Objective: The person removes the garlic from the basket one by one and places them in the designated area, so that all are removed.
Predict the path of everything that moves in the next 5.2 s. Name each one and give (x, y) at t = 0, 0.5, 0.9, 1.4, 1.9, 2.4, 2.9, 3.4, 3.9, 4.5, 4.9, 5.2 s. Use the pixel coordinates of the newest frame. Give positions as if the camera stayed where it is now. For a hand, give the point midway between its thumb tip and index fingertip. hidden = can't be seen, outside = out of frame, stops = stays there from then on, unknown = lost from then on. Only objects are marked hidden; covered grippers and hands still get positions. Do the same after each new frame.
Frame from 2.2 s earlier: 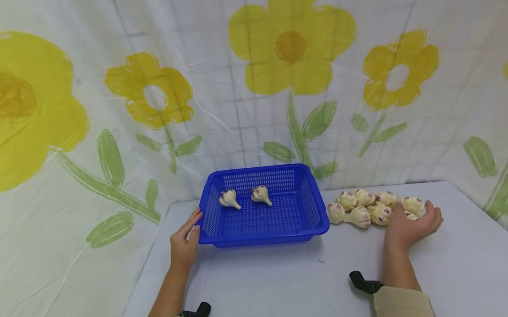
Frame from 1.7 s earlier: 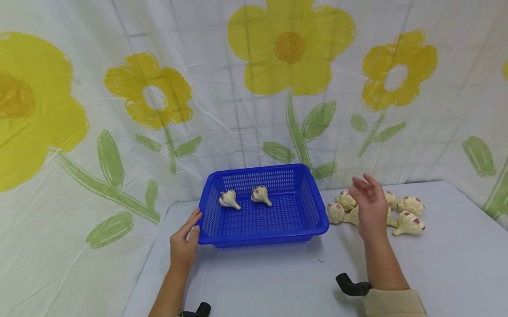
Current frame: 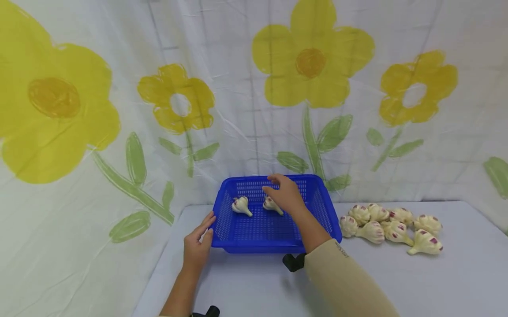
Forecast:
white garlic bulb with purple marks: (271, 204) (271, 201) (270, 201) (268, 203) (270, 211) (271, 216) (271, 216) (268, 213) (263, 208) (259, 198) (269, 198) (290, 203)
right hand: (263, 184) (267, 195) (265, 204) (261, 207) (265, 210) (265, 215) (267, 217) (263, 215) (258, 212) (253, 200) (264, 197) (284, 202)

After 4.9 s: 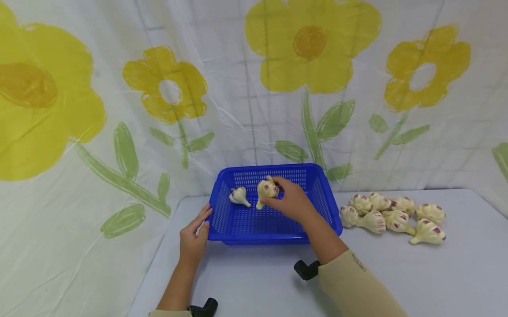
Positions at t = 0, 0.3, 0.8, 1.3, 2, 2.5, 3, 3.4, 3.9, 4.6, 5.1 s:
white garlic bulb with purple marks: (267, 191) (289, 196) (309, 200) (344, 195) (368, 223) (365, 226) (361, 232) stops
right hand: (261, 190) (283, 195) (304, 198) (340, 194) (365, 225) (363, 229) (359, 232) stops

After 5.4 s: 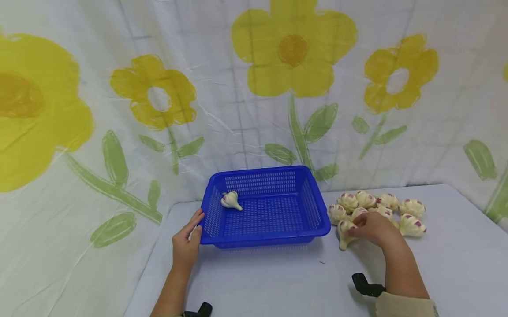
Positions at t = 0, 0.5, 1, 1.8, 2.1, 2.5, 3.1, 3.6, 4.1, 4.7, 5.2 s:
right hand: (347, 229) (344, 211) (332, 199) (282, 218) (265, 220) (242, 220) (230, 222) (221, 216) stops

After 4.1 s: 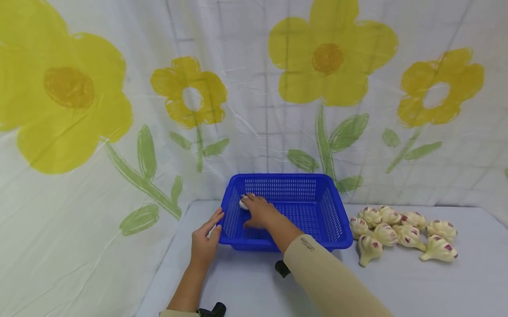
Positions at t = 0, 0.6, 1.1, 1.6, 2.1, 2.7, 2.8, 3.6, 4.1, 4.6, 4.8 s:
white garlic bulb with purple marks: (245, 203) (246, 202) (246, 201) (248, 206) (249, 210) (250, 216) stops
right hand: (239, 212) (240, 212) (240, 214) (243, 210) (246, 211) (246, 215) (246, 217) (250, 220) stops

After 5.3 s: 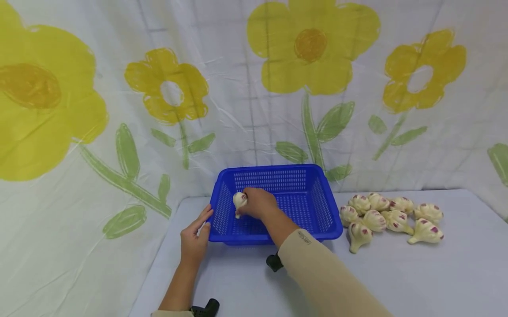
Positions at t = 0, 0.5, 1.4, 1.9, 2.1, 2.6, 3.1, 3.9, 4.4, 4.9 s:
white garlic bulb with purple marks: (240, 202) (251, 191) (291, 199) (302, 211) (306, 210) (355, 196) (390, 203) (385, 214) (389, 222) (399, 232)
right hand: (237, 205) (246, 192) (286, 199) (298, 210) (303, 210) (351, 194) (387, 198) (378, 211) (382, 220) (392, 231)

